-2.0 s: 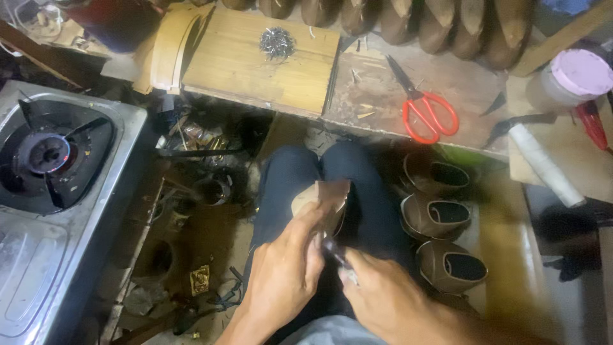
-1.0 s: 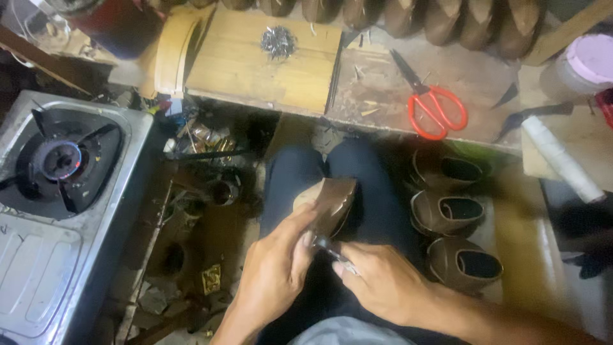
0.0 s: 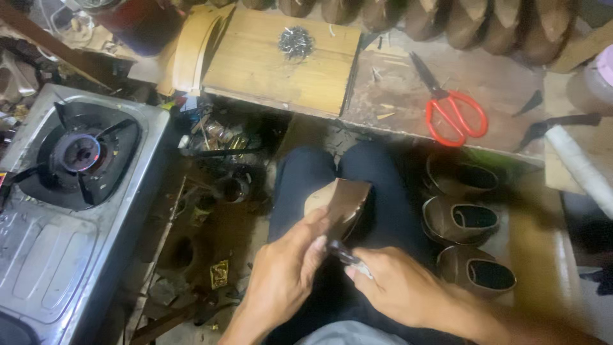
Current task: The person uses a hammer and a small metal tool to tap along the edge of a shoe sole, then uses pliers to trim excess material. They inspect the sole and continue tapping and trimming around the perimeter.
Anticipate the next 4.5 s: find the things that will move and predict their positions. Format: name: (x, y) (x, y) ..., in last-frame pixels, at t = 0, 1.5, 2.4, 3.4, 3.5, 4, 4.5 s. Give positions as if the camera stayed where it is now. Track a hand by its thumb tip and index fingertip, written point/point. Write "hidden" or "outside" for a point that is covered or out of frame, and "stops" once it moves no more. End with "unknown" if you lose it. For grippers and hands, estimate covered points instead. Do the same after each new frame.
brown leather shoe on a last: (340, 211) (345, 209) (339, 234) (352, 235) stops
white-handled pliers: (354, 263) (371, 267) (325, 65) (379, 80) stops
white-handled hammer: (577, 163) (577, 163) (577, 163) (562, 156) (565, 155) (393, 220) (537, 213)
left hand: (321, 242)/(324, 224) (337, 247)/(335, 222) (333, 199)/(320, 183) (358, 181)/(360, 171) (357, 178)/(358, 167) (357, 175)/(358, 168) (337, 153)/(362, 171)
right hand: (351, 273)/(362, 275) (375, 285)/(356, 254) (339, 80)/(339, 79) (557, 167)/(568, 148) (578, 169)/(587, 155) (382, 244)/(382, 223) (493, 240)/(486, 219)

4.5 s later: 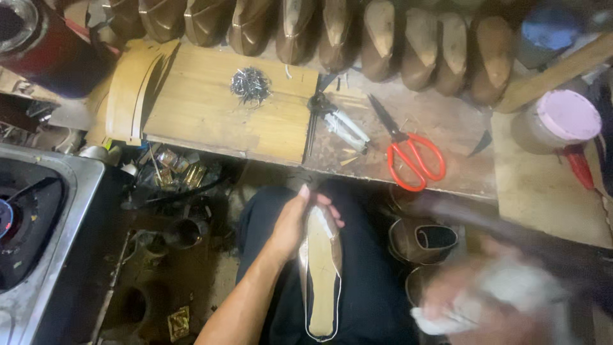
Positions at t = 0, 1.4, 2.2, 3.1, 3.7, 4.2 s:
white-handled hammer: (498, 278) (340, 224) (361, 235) (430, 252) (377, 245) (394, 269)
left hand: (302, 187)/(328, 203) (292, 185)/(326, 182) stops
right hand: (458, 290)/(450, 266) (344, 227)/(344, 201) (363, 263)/(366, 246) (400, 260)/(393, 237) (378, 266)/(376, 246) (392, 281)/(395, 252)

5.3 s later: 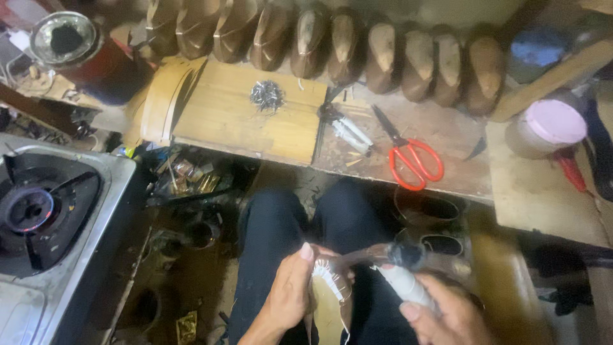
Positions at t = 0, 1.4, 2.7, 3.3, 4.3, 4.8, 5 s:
brown leather shoe on a last: (329, 305) (301, 288) (309, 274) (335, 299) (355, 307) (344, 300) (321, 294)
white-handled hammer: (406, 284) (514, 198) (527, 209) stops
left hand: (307, 245)/(341, 267) (256, 234)/(292, 239) (270, 199)/(298, 200) (329, 307)/(328, 234) (357, 281)/(354, 240) (333, 259)/(340, 235) (312, 247)/(324, 227)
right hand: (414, 310)/(405, 278) (512, 212)/(523, 186) (358, 334)/(353, 306) (343, 277)/(332, 230) (374, 265)/(369, 253) (359, 251)/(358, 245) (362, 197)/(366, 189)

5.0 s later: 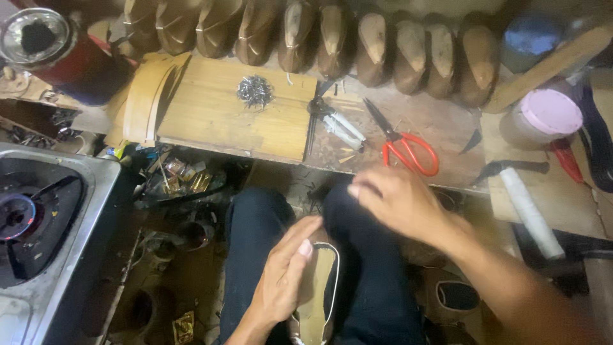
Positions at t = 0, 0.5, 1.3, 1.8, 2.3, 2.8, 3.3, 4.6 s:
brown leather shoe on a last: (316, 292) (312, 288) (332, 283) (321, 291) (313, 286) (313, 280) (333, 283) (334, 285)
white-handled pliers: (338, 124) (339, 118) (370, 283) (367, 270) (367, 222) (320, 146) (382, 291) (365, 266)
left hand: (305, 246)/(318, 224) (315, 267)/(306, 225) (339, 279)/(324, 229) (332, 268)/(324, 223) (318, 255)/(307, 221) (309, 251)/(288, 213) (343, 285)/(324, 233) (342, 257)/(328, 216)
right hand: (356, 193)/(359, 185) (355, 129)/(357, 117) (381, 296)/(363, 291) (366, 282)/(360, 282) (371, 236)/(379, 235) (319, 152)/(325, 153) (386, 305)/(385, 310) (354, 269)/(351, 261)

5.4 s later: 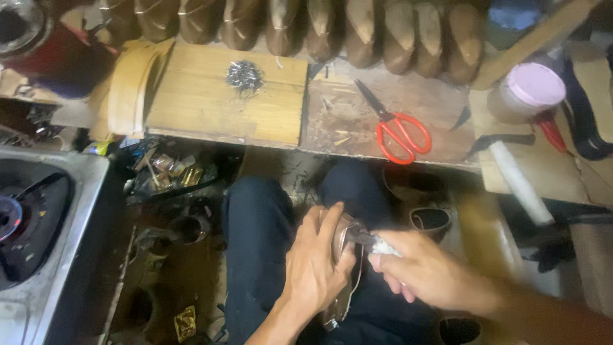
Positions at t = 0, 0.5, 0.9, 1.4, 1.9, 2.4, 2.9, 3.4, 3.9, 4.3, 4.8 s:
brown leather shoe on a last: (345, 264) (334, 273) (338, 275) (333, 274) (345, 262) (352, 255) (339, 273) (326, 275) stops
white-handled pliers: (378, 246) (366, 252) (378, 273) (363, 259) (378, 269) (395, 260) (375, 255) (382, 289) (380, 296) (378, 294) (382, 286)
left hand: (349, 251)/(337, 204) (338, 247)/(330, 205) (336, 251)/(330, 213) (330, 251)/(317, 211) (350, 263)/(334, 211) (357, 270)/(346, 208) (344, 256)/(338, 208) (310, 253)/(310, 219) stops
right hand: (371, 256)/(376, 268) (365, 262)/(356, 253) (375, 269)/(359, 266) (358, 264)/(347, 261) (381, 279)/(378, 273) (386, 267)/(385, 270) (373, 270)/(358, 246) (386, 304)/(371, 279) (378, 308)/(369, 279) (375, 304)/(368, 275) (377, 302)/(372, 290)

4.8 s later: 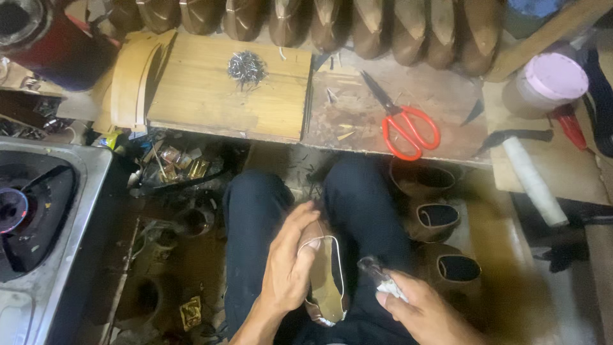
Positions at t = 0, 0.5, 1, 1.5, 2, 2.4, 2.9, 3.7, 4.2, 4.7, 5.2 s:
brown leather shoe on a last: (326, 272) (336, 279) (341, 276) (350, 283) (345, 279) (370, 300) (353, 284) (343, 281) (343, 274) stops
white-handled pliers: (386, 284) (377, 287) (391, 271) (400, 280) (394, 274) (436, 318) (409, 299) (403, 281) (397, 273) (403, 272) (393, 265)
left hand: (313, 245)/(316, 214) (328, 220)/(343, 230) (342, 218)/(349, 237) (358, 224)/(353, 244) (349, 216)/(352, 238) (361, 310)/(357, 254) (343, 259)/(351, 240) (341, 264)/(346, 234) (342, 252)/(345, 227) (351, 248)/(350, 221) (351, 246)/(352, 225)
right hand: (381, 300)/(376, 287) (380, 303)/(363, 288) (382, 286)/(372, 266) (402, 294)/(389, 263) (389, 288)/(381, 267) (432, 324)/(417, 300) (402, 309)/(397, 288) (396, 297)/(397, 304) (390, 283)/(383, 282) (404, 283)/(389, 263) (400, 280)/(384, 248)

